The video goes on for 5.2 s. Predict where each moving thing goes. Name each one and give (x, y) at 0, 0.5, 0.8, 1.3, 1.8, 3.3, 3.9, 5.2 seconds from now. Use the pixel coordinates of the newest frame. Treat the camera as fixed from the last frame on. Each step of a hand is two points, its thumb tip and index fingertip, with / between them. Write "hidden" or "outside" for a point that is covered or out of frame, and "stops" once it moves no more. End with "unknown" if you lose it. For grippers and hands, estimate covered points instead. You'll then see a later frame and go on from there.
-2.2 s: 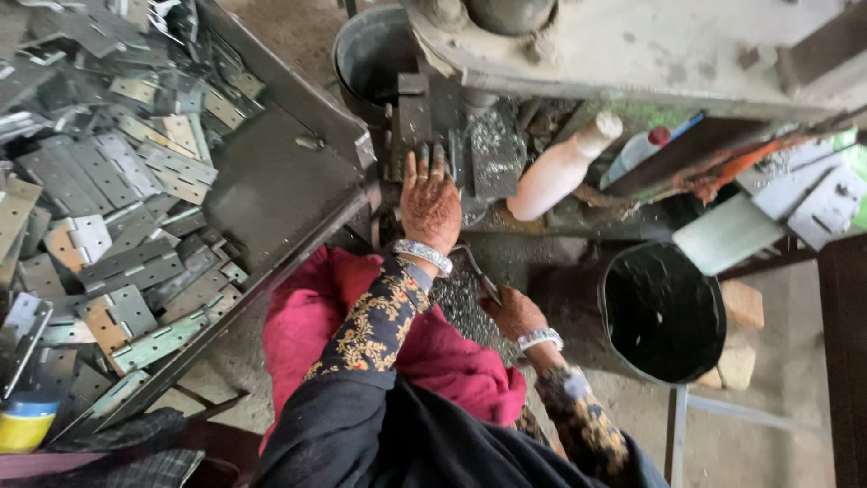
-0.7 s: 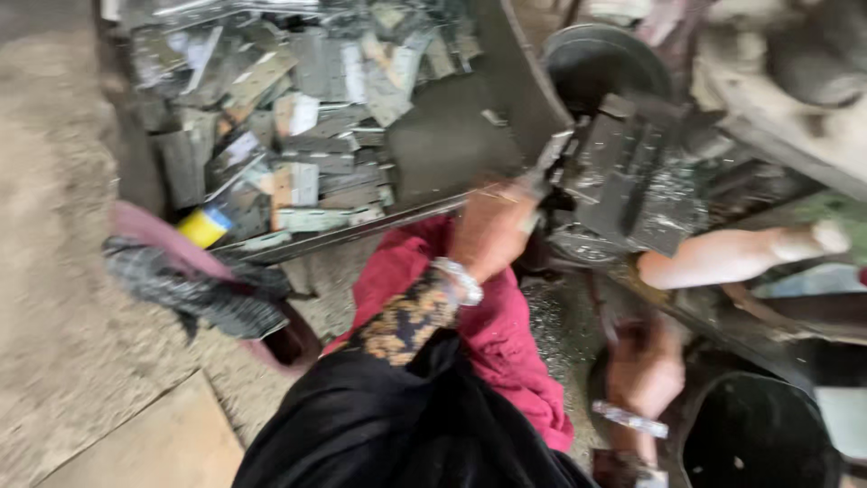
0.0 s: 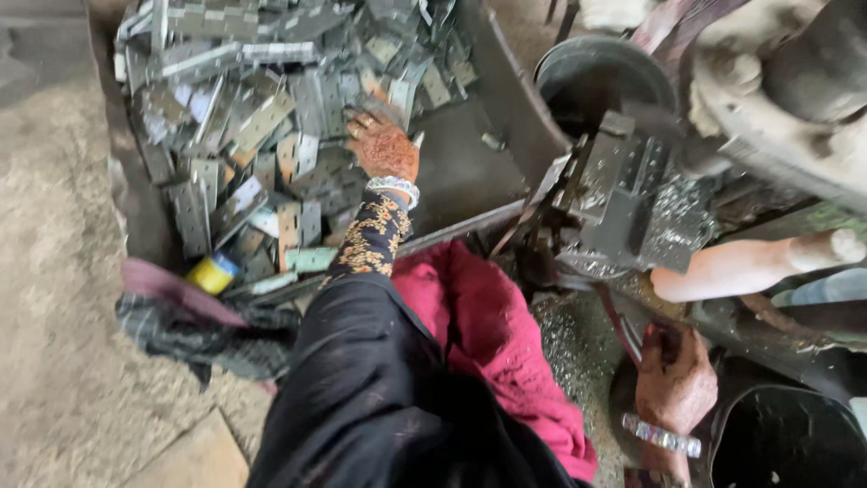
bent metal lever handle: (620, 325) (617, 316) (616, 316) (609, 328) (590, 330) (594, 334) (594, 315) (605, 309)
steel hinge: hidden (429, 118) (481, 181) (613, 223) (613, 203) (628, 173) (638, 157) (615, 203)
left hand: (400, 134)/(367, 109) (423, 158)/(422, 132) (464, 183)/(473, 165) (607, 259)/(603, 230) (608, 242)/(600, 218) (613, 213)/(610, 196) (614, 201)/(606, 195) (607, 245)/(598, 235)
right hand: (651, 332)/(665, 328) (643, 320)/(657, 322) (626, 332)/(649, 324) (599, 341)/(624, 332) (597, 349)/(613, 353) (598, 352)/(611, 353) (592, 343)/(609, 348) (607, 328)/(628, 327)

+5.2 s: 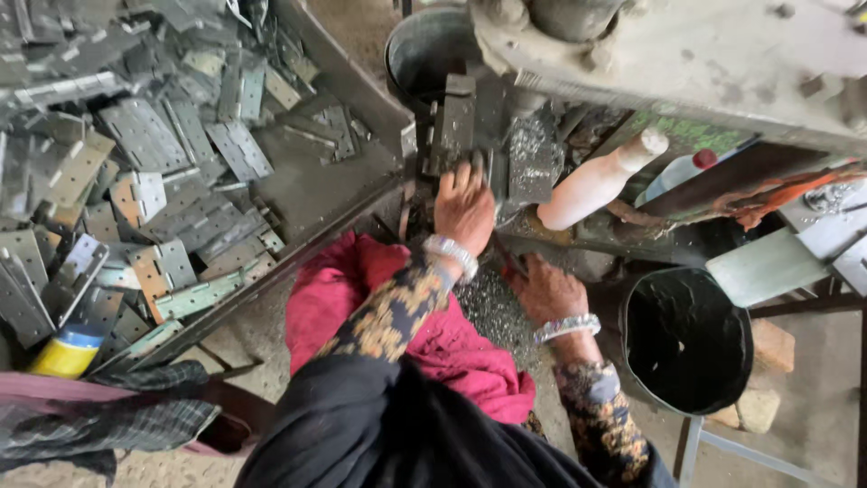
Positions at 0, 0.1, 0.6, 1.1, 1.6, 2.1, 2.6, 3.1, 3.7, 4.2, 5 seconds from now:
bent metal lever handle: (508, 258) (511, 260) (517, 266) (513, 283) (515, 277) (518, 281) (520, 259) (522, 256) (523, 251) (512, 253) (515, 264)
steel hinge: (481, 160) (481, 155) (485, 150) (486, 137) (493, 123) (492, 115) (487, 118) (487, 118) (487, 118) (487, 118) (497, 105)
steel hinge: (240, 149) (240, 149) (240, 149) (240, 149) (240, 149) (240, 149) (240, 149) (239, 149) (300, 158) (478, 152) (488, 148)
left hand: (490, 199)/(482, 194) (493, 185)/(481, 176) (498, 187)/(493, 178) (496, 177)/(491, 160) (498, 162)/(494, 146) (497, 163)/(494, 151) (364, 145)/(339, 118) (316, 165)/(271, 145) (304, 167)/(305, 166) (491, 186)/(486, 171) (501, 184)/(492, 169)
right hand: (513, 273)/(532, 267) (513, 278)/(532, 271) (522, 292)/(535, 295) (516, 296)/(532, 299) (511, 291)/(528, 294) (512, 302)/(530, 300) (541, 243)/(555, 241) (544, 249)/(558, 247) (541, 246)/(555, 244) (523, 257)/(540, 240) (517, 291)/(535, 292)

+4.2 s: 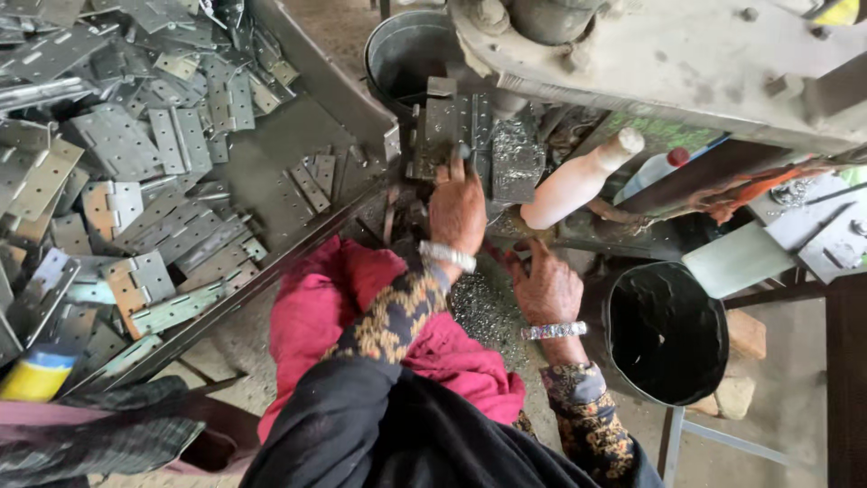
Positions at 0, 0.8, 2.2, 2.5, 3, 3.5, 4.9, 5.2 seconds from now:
bent metal lever handle: (500, 258) (503, 268) (492, 276) (498, 269) (504, 271) (503, 267) (501, 286) (506, 273)
steel hinge: (466, 159) (475, 154) (465, 194) (484, 147) (465, 164) (469, 157) (481, 119) (473, 130)
left hand: (478, 191)/(473, 176) (488, 189)/(479, 173) (458, 221)/(465, 198) (497, 177)/(496, 163) (486, 206)/(473, 198) (489, 187)/(472, 169) (491, 157)/(481, 143) (439, 218)/(436, 198)
right hand: (511, 262)/(528, 244) (505, 295)/(523, 295) (516, 274)/(549, 248) (511, 269)/(530, 241) (499, 286)/(522, 266) (502, 290)/(519, 290) (502, 294)/(521, 290) (516, 283)/(542, 263)

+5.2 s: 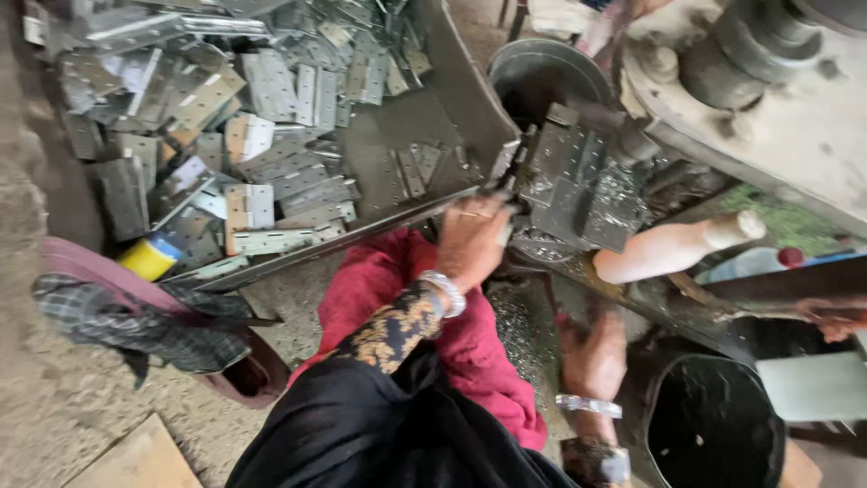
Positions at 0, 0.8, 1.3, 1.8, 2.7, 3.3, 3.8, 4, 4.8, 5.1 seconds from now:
bent metal lever handle: (555, 301) (561, 288) (559, 299) (548, 296) (539, 302) (545, 311) (561, 301) (556, 301) (548, 297) (535, 308)
steel hinge: (415, 168) (400, 153) (571, 213) (572, 182) (576, 158) (594, 142) (594, 211) (587, 190) (570, 190) (565, 180)
left hand: (508, 229)/(509, 209) (400, 161)/(396, 147) (556, 257)/(553, 214) (551, 213)/(544, 198) (556, 200)/(552, 182) (567, 180)/(562, 165) (575, 229)/(593, 211) (577, 223)/(570, 228) (553, 221)/(547, 199) (547, 219)/(543, 205)
right hand: (564, 314)/(594, 301) (579, 290)/(607, 271) (552, 307)/(583, 286) (539, 312)/(566, 306) (537, 323)/(551, 321) (530, 326)/(549, 328) (584, 280)/(627, 263) (553, 313)/(591, 293) (538, 321)/(554, 319) (530, 325)/(551, 330)

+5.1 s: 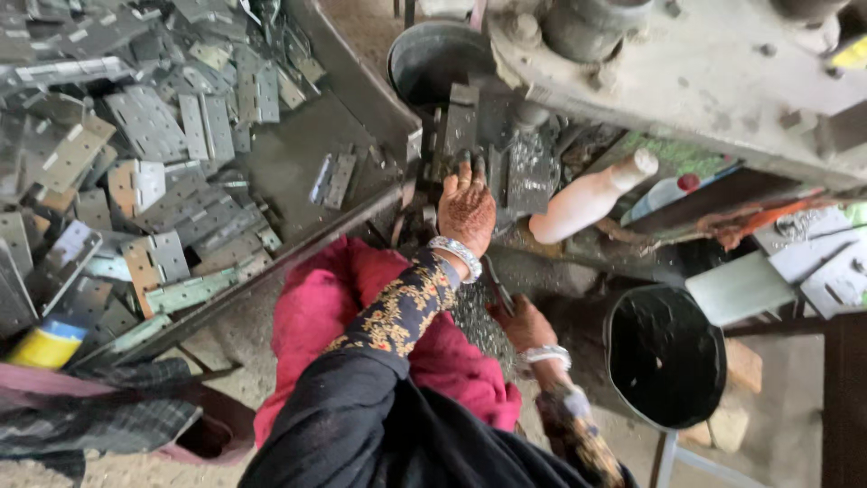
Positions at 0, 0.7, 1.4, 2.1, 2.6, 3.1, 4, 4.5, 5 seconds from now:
bent metal lever handle: (497, 287) (496, 297) (496, 263) (505, 245) (486, 243) (484, 243) (514, 273) stops
steel hinge: (480, 160) (485, 141) hidden hidden hidden hidden hidden hidden hidden
steel hinge: (332, 180) (332, 180) hidden hidden (305, 182) (315, 181) (505, 153) (501, 153) (509, 140)
left hand: (485, 200)/(479, 188) (481, 176)/(478, 157) (435, 192)/(440, 162) unknown
right hand: (495, 305)/(516, 305) (491, 306)/(514, 301) (485, 290)/(518, 263) (501, 269)/(523, 254) (497, 263)/(516, 256) (512, 271)/(529, 259) (509, 290)/(530, 273) (510, 297)/(539, 288) (518, 296)/(531, 294)

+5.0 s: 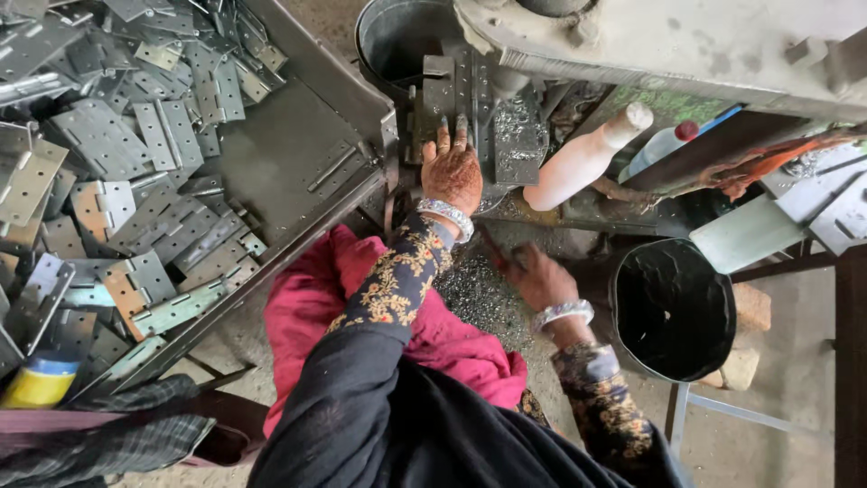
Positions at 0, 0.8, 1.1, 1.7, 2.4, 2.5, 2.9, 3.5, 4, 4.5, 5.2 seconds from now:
bent metal lever handle: (493, 249) (490, 240) (500, 250) (508, 240) (497, 264) (494, 258) (495, 253) (491, 249) (493, 274) (498, 255) (498, 245)
steel hinge: (469, 111) (467, 104) (469, 84) (476, 135) (469, 135) (462, 132) (461, 119) (468, 112) stops
steel hinge: (333, 168) (333, 168) (333, 168) (333, 168) (333, 168) (333, 168) (333, 168) (333, 168) (333, 168) (336, 173) (301, 165)
left hand: (469, 166)/(463, 150) (468, 148)/(461, 136) (474, 131)/(467, 118) (497, 163)/(483, 174) (484, 172)/(468, 168) (483, 166)/(465, 160) (471, 155)/(464, 138) (469, 148)/(461, 135) (473, 139)/(464, 136) (358, 203)/(357, 180) (301, 170)/(293, 148)
right hand: (504, 269)/(517, 264) (499, 275)/(522, 263) (495, 276)/(522, 257) (516, 232)/(540, 206) (490, 279)/(514, 281) (493, 276)/(516, 276) (495, 270)/(516, 263) (499, 275)/(523, 267) (497, 282)/(514, 272) (517, 241)/(539, 220) (525, 241)/(542, 219)

